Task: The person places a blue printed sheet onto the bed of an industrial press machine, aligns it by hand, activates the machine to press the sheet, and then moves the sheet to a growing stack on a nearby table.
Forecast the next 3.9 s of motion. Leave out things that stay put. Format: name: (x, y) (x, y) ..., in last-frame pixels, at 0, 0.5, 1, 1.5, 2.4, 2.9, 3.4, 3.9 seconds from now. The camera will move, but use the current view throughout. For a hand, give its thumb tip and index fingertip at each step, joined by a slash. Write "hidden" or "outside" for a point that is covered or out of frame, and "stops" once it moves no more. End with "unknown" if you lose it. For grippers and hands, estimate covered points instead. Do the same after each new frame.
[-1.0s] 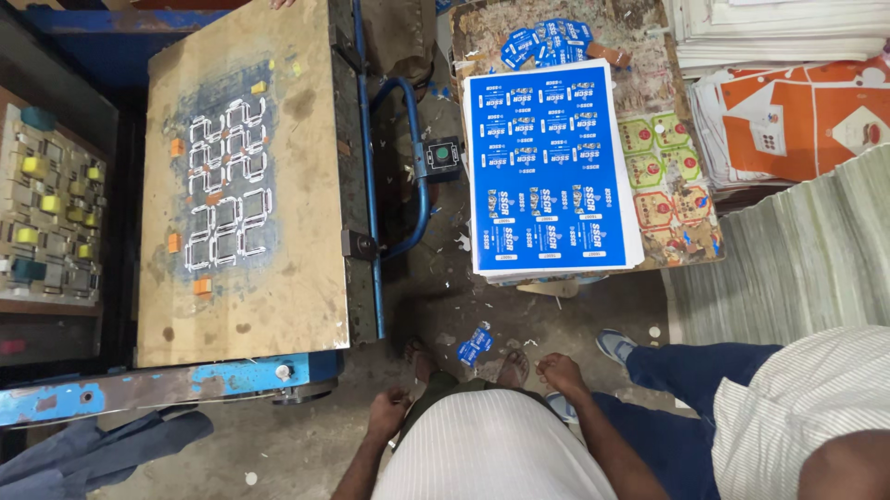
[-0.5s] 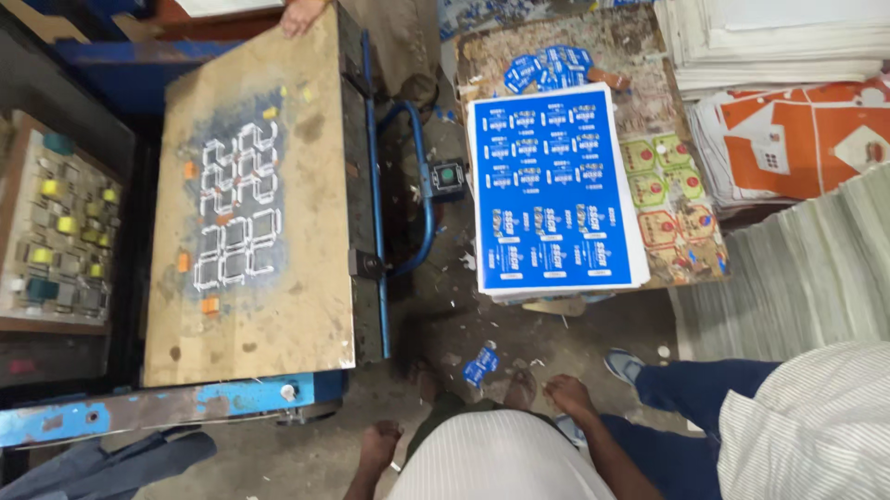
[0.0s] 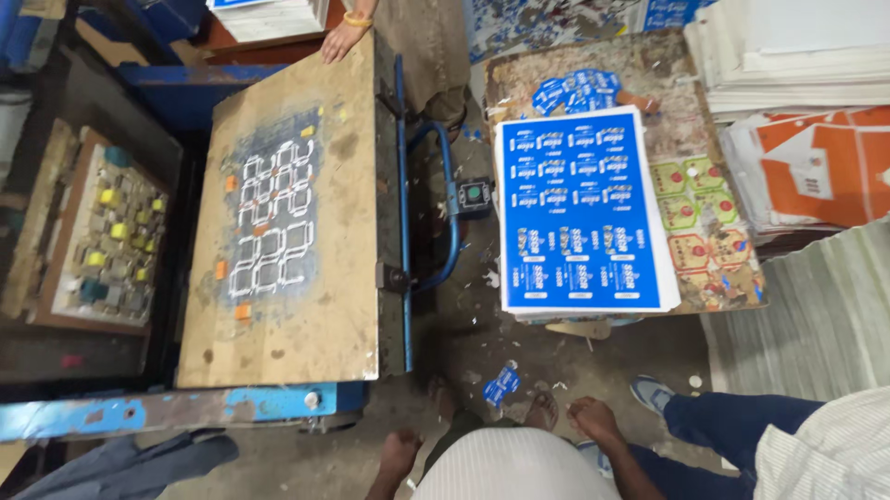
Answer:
blue printed sheet: (578, 211) (578, 211) (578, 211) (581, 205) (304, 197) (306, 229) (304, 234) (263, 218)
left hand: (427, 434)/(420, 433) (424, 443)/(417, 439) (450, 422)/(447, 415) (538, 305)/(509, 283) (291, 304)/(265, 293) (295, 325)/(286, 315) (293, 328)/(282, 315) (249, 309)/(238, 298)
right hand: (559, 401)/(561, 409) (559, 407)/(560, 408) (572, 386)/(580, 384) (606, 301)/(631, 282) (398, 259)/(408, 232) (376, 277)/(385, 250) (372, 279)/(382, 249) (306, 292)/(313, 253)

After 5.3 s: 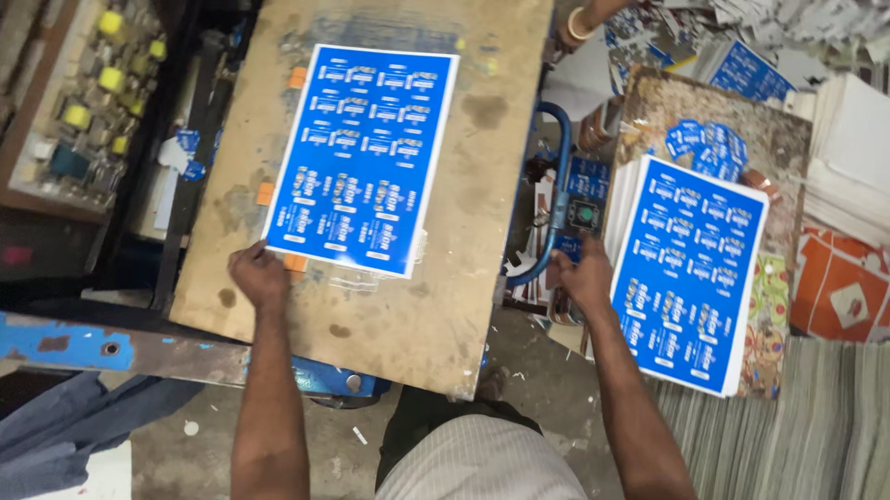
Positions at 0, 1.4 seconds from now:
blue printed sheet: (686, 272) (652, 271)
left hand: (266, 259)/(264, 246) (573, 329)/(555, 302)
right hand: (553, 252)/(581, 229) (642, 375)/(673, 366)

